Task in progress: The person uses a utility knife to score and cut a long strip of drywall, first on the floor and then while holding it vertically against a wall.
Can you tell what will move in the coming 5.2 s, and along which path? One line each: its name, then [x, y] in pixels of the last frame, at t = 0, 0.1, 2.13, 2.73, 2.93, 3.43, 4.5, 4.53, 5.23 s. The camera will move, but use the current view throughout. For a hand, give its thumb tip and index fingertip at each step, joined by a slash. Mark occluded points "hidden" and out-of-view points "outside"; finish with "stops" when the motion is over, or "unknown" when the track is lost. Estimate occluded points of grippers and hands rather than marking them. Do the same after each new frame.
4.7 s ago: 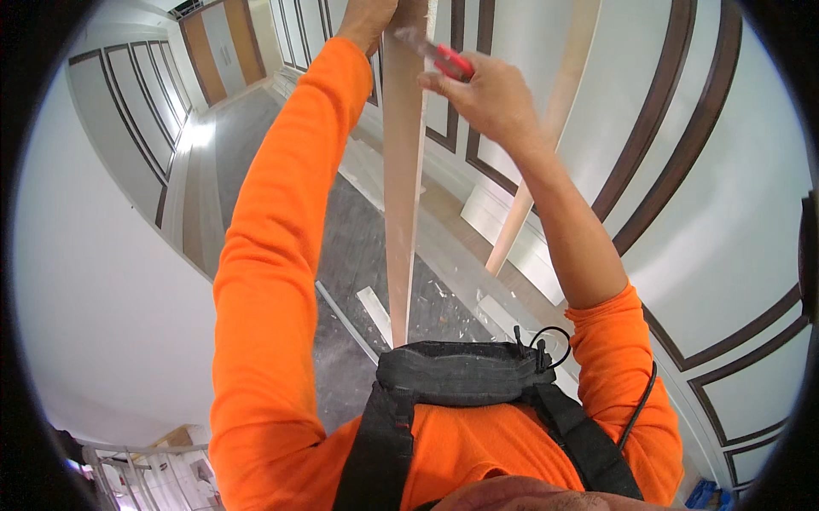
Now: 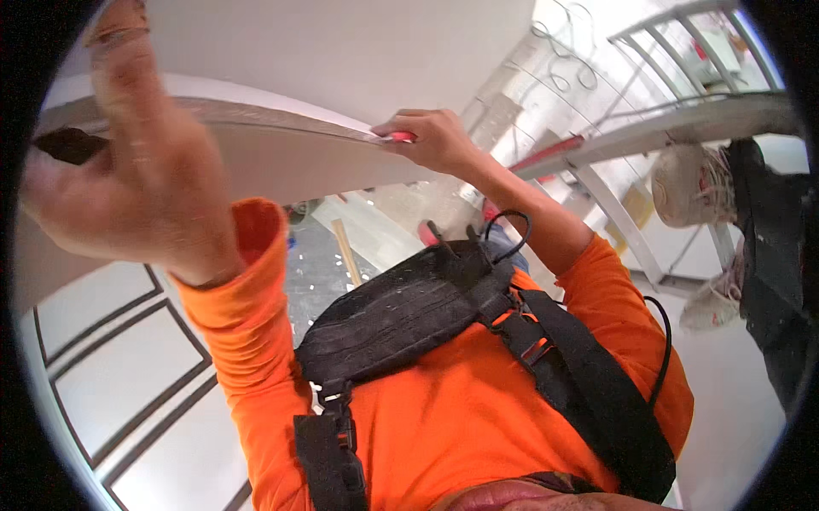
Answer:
red utility knife: [398, 137] [379, 141] hidden hidden hidden hidden [429, 178] [434, 174] [420, 161]
long drywall strip: [275, 156] [239, 185] hidden hidden hidden hidden [303, 118] [307, 115] [311, 103]
right hand: [386, 145]/[377, 131] [369, 150]/[359, 137] [509, 198]/[508, 204] [521, 291]/[519, 299] [501, 309]/[500, 316] [503, 325]/[502, 332] [428, 177]/[430, 172] [428, 174]/[430, 169] [415, 157]/[418, 149]

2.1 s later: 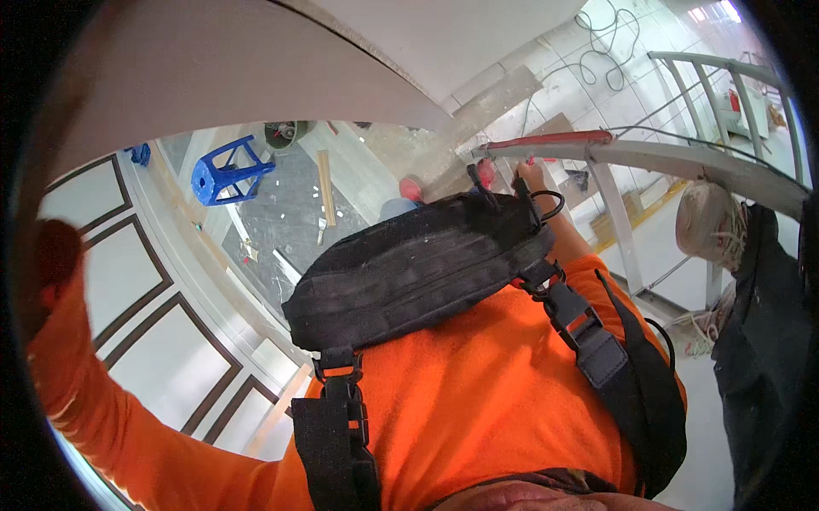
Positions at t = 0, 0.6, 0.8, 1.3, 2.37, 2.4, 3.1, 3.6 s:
red utility knife: hidden hidden hidden hidden [448, 118] [454, 115] [446, 99] [455, 137]
long drywall strip: hidden hidden hidden hidden [337, 21] [344, 18] [351, 7] hidden
right hand: [525, 162]/[522, 167] [510, 256]/[506, 263] [487, 269]/[484, 275] [486, 286]/[483, 292] [447, 117]/[450, 112] [448, 114]/[451, 109] [442, 93]/[447, 86] [459, 121]/[456, 113]

